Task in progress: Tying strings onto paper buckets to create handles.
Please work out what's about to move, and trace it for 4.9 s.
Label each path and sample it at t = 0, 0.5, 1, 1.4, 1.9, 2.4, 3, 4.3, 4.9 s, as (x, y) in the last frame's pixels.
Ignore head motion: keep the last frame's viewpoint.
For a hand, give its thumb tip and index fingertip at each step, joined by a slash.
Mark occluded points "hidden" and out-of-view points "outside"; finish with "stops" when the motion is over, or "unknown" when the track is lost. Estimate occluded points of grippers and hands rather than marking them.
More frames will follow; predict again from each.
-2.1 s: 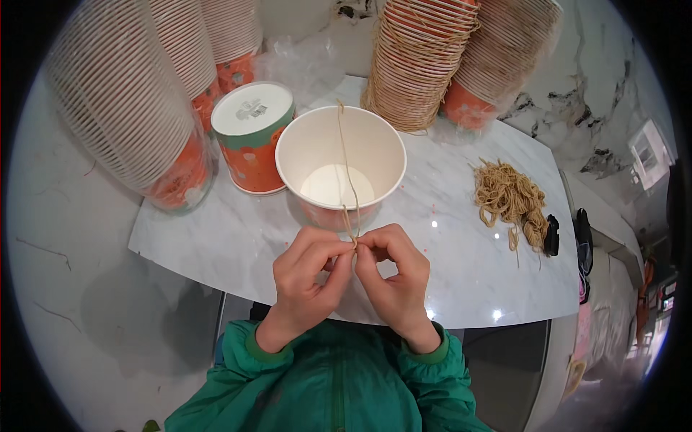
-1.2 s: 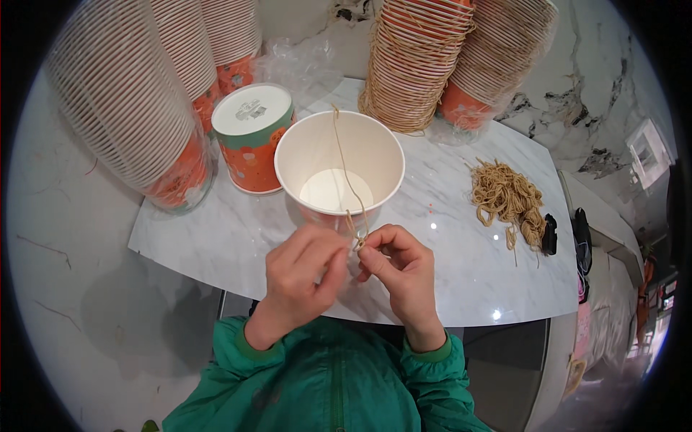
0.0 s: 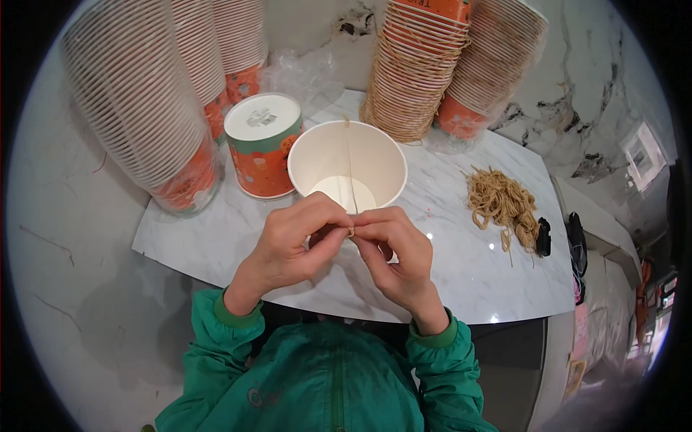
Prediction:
orange paper bucket: (347, 173) (361, 178) (367, 177) (374, 177) (376, 175) (376, 177) (368, 179) (380, 187) outside
piece of twine: (353, 191) (376, 191) (384, 191) (388, 191) (389, 191) (391, 194) (383, 195) (419, 156) outside
left hand: (338, 230)/(345, 223) (340, 227)/(346, 221) (340, 225)/(346, 220) (338, 222)/(345, 214) (353, 246)/(371, 232) (344, 243)/(359, 229) (352, 254)/(363, 240) (325, 249)/(338, 236) (270, 226)/(271, 214)
right hand: (356, 238)/(360, 230) (367, 238)/(369, 231) (374, 242)/(379, 235) (373, 245)/(377, 239) (377, 247)/(385, 242) (382, 245)/(388, 240) (375, 252)/(375, 243) (406, 256)/(403, 227) outside

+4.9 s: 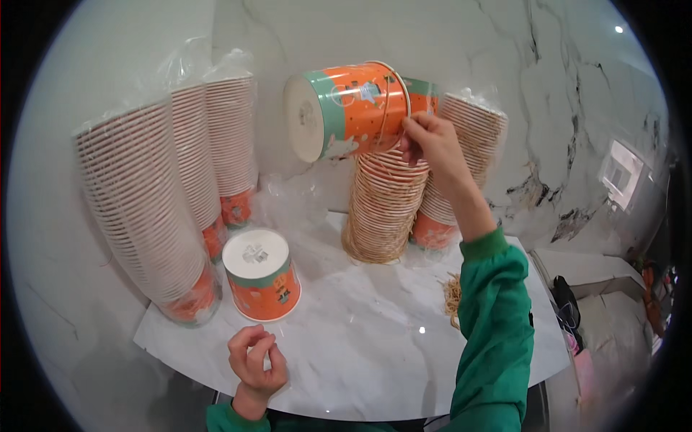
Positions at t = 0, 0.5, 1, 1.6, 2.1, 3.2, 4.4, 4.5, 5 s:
orange paper bucket: (348, 111) (399, 70) (400, 103) (400, 113) stops
orange paper bucket: (262, 276) (262, 276) (262, 276) (262, 276) (298, 284) (297, 301) (280, 306) (276, 304) (333, 304)
orange paper bucket: hidden hidden hidden hidden (324, 325) (341, 311) (349, 273) (336, 264) (247, 263)
piece of twine: (386, 110) (395, 100) (397, 133) hidden hidden hidden hidden hidden hidden
left hand: (267, 347)/(268, 339) (276, 344)/(276, 336) (278, 342)/(277, 332) (250, 293)/(248, 279) (272, 263)/(266, 263) (253, 278)/(251, 280) (203, 298)/(211, 284) (201, 300)/(213, 287) (259, 310)/(282, 296)
right hand: (402, 121)/(397, 132) (420, 93)/(410, 92) (410, 138)/(399, 147) (369, 346)/(374, 346) (350, 329)/(343, 329) (328, 334)/(320, 322) (391, 291)/(382, 286) (371, 283)/(362, 281) (355, 282)/(343, 278)

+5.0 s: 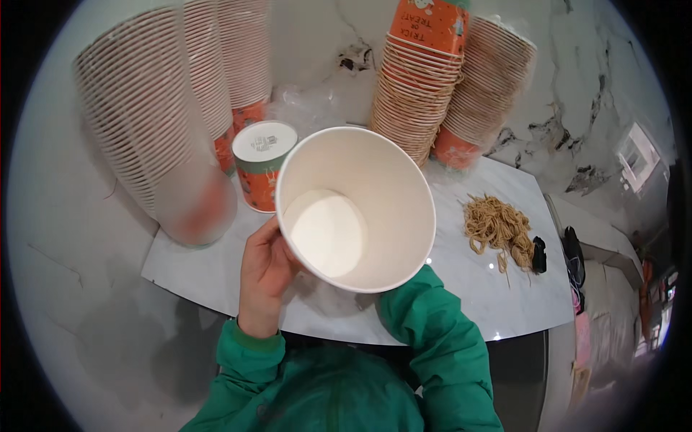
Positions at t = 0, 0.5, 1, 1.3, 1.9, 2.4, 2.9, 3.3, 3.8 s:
orange paper bucket: (354, 211) (410, 241) (413, 281) (415, 279) (415, 283) (417, 285) (417, 289) (379, 230) (391, 225)
orange paper bucket: (261, 164) (278, 169) stops
left hand: (273, 219)/(297, 202) (338, 239)/(355, 231) (398, 224)/(403, 221) (396, 233)/(408, 222) (402, 228)/(416, 220) (405, 216)/(402, 223) (389, 243)/(393, 236) (336, 180)/(337, 177) (319, 169)/(319, 156)
right hand: (376, 190)/(362, 186) (449, 207)/(437, 200) (429, 233)/(424, 218) (428, 226)/(434, 218) (427, 229)/(423, 212) (423, 232)/(424, 204) (511, 235)/(508, 239) (511, 254)/(511, 254) (500, 216)/(503, 216)

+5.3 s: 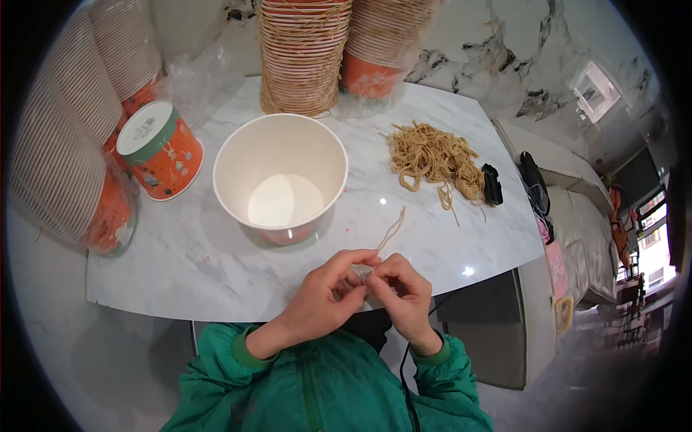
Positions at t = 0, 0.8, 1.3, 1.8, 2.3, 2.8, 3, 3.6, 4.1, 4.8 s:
orange paper bucket: (280, 178) (280, 178) (280, 178) (280, 178) (282, 178) (282, 179) (280, 180) (284, 174) (272, 167) (272, 167)
piece of twine: (389, 232) (396, 256) (387, 225) (387, 238) (392, 237) (397, 237) (395, 235) (395, 236) (292, 246) (299, 224)
left hand: (365, 288)/(374, 260) (312, 284)/(318, 275) (314, 294)/(322, 284) (279, 282)/(285, 274) (264, 238)/(275, 207) (272, 235)/(281, 219) (275, 235)/(282, 218) (297, 222)/(299, 217) (259, 258)/(261, 254) (290, 252)/(289, 239)
right hand: (369, 282)/(371, 279) (452, 236)/(451, 241) (334, 293)/(332, 266) (309, 285)/(308, 278) (315, 253)/(321, 254) (310, 242)/(313, 245) (307, 238)/(310, 241) (304, 233)/(307, 233) (285, 264)/(275, 248) (292, 266)/(288, 264)

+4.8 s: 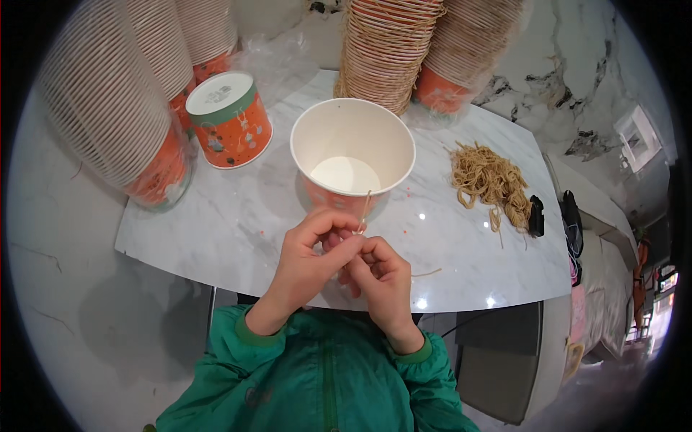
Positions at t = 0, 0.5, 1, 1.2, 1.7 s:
piece of twine: (364, 216) (358, 245) (355, 220) (348, 223) (349, 211)
left hand: (352, 240)/(353, 228) (346, 240)/(340, 236) (343, 241)/(341, 241) (336, 240)/(336, 237) (321, 237)/(320, 228)
right hand: (348, 255)/(344, 252) (365, 259)/(377, 244) (354, 257)/(357, 244) (346, 253)/(345, 240) (332, 231)/(326, 218)

